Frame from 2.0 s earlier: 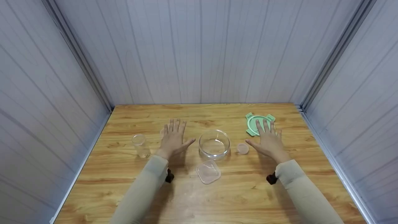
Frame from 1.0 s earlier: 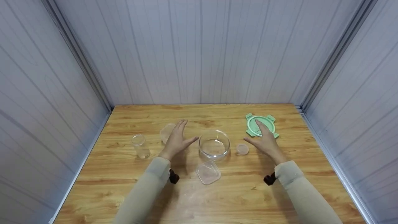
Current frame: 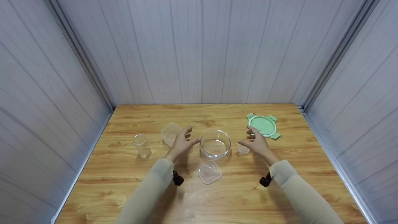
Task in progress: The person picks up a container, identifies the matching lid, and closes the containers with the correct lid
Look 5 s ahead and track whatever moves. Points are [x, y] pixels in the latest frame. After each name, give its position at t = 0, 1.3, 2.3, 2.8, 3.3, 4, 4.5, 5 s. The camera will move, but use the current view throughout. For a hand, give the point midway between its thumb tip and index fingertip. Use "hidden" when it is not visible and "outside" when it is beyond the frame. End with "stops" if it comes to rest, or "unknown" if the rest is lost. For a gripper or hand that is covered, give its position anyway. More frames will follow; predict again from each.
round clear glass bowl: [215, 145] [215, 145] [215, 145] [216, 145] [216, 144] [221, 145] [226, 148] [231, 154]
left hand: [194, 131] [199, 141] [201, 143] [201, 144] [202, 143] [207, 143] [211, 147] [215, 152]
right hand: [241, 132] [230, 142] [225, 145] [226, 145] [226, 145] [233, 144] [237, 146] [242, 151]

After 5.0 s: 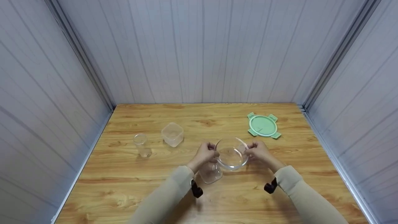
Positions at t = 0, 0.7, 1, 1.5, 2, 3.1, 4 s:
round clear glass bowl: [231, 154] [238, 161] [239, 163] stops
left hand: [216, 151] [222, 157] stops
right hand: [243, 151] [251, 157] [252, 158] [252, 159] [254, 159] [254, 141] [259, 133]

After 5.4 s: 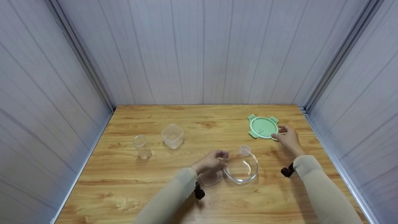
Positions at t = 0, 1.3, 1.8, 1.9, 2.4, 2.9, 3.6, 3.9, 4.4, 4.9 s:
right hand: [273, 129] [278, 134] [278, 134] [278, 134] [277, 134] [275, 134] [273, 137] stops

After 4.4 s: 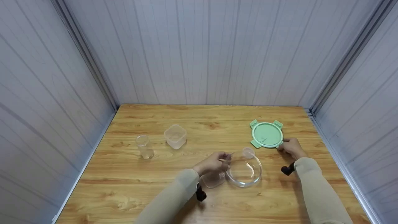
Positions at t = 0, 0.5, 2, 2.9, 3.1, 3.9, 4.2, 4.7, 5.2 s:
green lid with four tabs: [267, 134] [266, 136] [264, 134] [262, 128] [260, 127] [258, 127] [256, 127] [254, 128] [249, 129]
left hand: [229, 162] [229, 162] [229, 162] [229, 161] [229, 161] [226, 156] [223, 150] [222, 142] [220, 133]
right hand: [277, 143] [277, 142] [272, 138] [270, 132] [270, 131] [269, 130] [267, 130] [264, 132] [259, 132]

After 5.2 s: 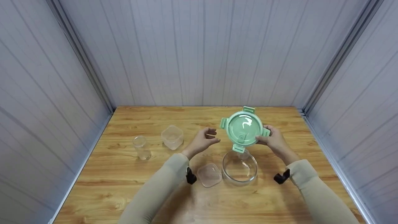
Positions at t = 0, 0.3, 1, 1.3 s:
green lid with four tabs: [244, 128] [241, 130] [234, 134] [232, 135]
right hand: [254, 132] [251, 133] [245, 137] [244, 138]

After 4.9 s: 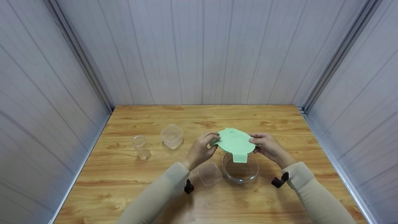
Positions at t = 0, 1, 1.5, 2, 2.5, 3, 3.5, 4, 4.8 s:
green lid with four tabs: [236, 142] [238, 144] [238, 148] [238, 153] [240, 158] [241, 162] stops
left hand: [217, 140] [221, 141] [221, 141] [222, 146] [222, 152] [224, 155] stops
right hand: [244, 137] [249, 137] [248, 141] [247, 146] [248, 151] [249, 154] [250, 156] stops

